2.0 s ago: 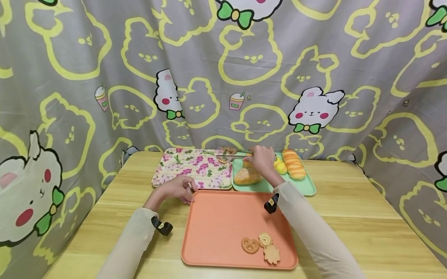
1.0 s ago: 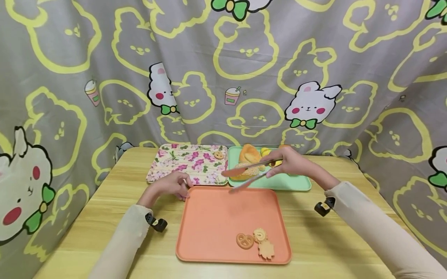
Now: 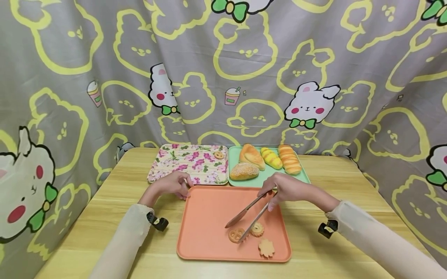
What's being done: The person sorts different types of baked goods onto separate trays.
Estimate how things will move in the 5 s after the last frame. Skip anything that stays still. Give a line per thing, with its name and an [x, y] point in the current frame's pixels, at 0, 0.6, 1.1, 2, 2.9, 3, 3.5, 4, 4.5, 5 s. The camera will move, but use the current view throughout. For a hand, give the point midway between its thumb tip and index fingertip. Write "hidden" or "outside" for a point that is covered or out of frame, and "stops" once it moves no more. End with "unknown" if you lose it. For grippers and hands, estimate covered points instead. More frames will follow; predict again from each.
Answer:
metal tongs: [250, 215] [243, 209] [239, 207] [234, 177] [222, 146] [221, 146] [218, 147] stops
brown pretzel-shaped cookie: [236, 235] [227, 227] [222, 225] [213, 187] [204, 142] [203, 142] [205, 144] [208, 152] [209, 155] [206, 157]
right hand: [264, 205] [257, 203] [253, 202] [249, 176] [232, 148] [230, 148] [224, 150] [227, 157] [225, 157] [229, 156]

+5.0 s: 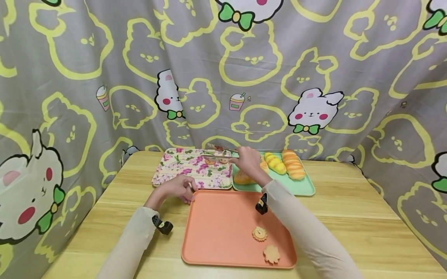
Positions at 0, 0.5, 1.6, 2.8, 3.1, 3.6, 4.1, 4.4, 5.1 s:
metal tongs: [223, 154] [231, 144] [270, 204] [262, 204] [258, 197] [248, 174] [240, 160] [238, 160] [232, 161]
round scalloped cookie: [260, 233] [260, 233] [260, 233] [247, 220] [243, 210] [230, 183] [225, 165] [224, 165] [220, 166]
right hand: [234, 161] [243, 147] [284, 200] [273, 201] [271, 193] [260, 173] [251, 160] [247, 159] [241, 161]

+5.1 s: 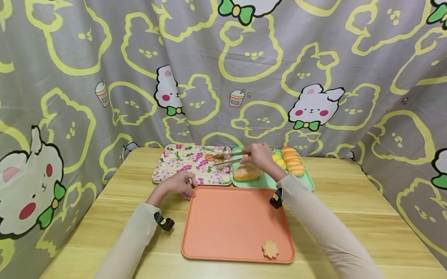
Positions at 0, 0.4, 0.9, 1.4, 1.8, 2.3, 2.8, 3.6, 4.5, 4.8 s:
metal tongs: [232, 158] [231, 158] [234, 156] [252, 159] [269, 181] [276, 218] [269, 214] [283, 219] [278, 214] [273, 211]
flower-shaped cookie: [270, 249] [270, 249] [270, 249] [270, 249] [270, 249] [270, 249] [278, 241] [280, 243] [265, 232] [263, 230]
right hand: [240, 158] [240, 158] [243, 156] [263, 157] [280, 179] [286, 210] [280, 205] [291, 208] [287, 203] [283, 204]

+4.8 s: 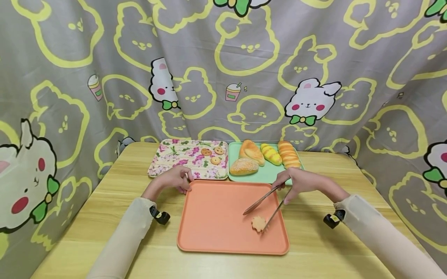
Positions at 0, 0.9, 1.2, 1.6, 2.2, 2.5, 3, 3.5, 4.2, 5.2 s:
metal tongs: [268, 205] [263, 201] [261, 198] [258, 193] [253, 173] [243, 162] [229, 148] [220, 143] [218, 154] [215, 161]
flower-shaped cookie: [258, 224] [252, 216] [248, 210] [243, 204] [233, 177] [224, 162] [214, 145] [207, 138] [205, 151] [205, 160]
right hand: [278, 198] [276, 196] [274, 193] [271, 191] [264, 175] [257, 165] [241, 154] [231, 150] [225, 159] [221, 164]

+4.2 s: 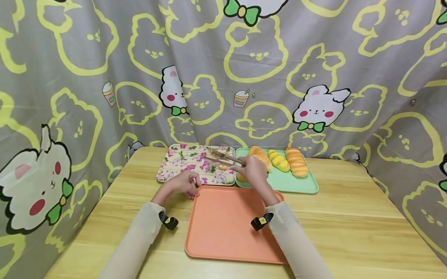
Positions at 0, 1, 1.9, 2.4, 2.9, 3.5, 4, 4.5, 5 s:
metal tongs: [226, 159] [223, 166] [223, 159] [232, 146] [280, 137] [324, 160] [325, 166] [326, 169] [326, 171]
flower-shaped cookie: [213, 156] [213, 165] [211, 168] stops
right hand: [233, 164] [229, 169] [233, 166] [245, 154] [293, 143] [335, 168] [337, 177] [338, 181] [340, 180]

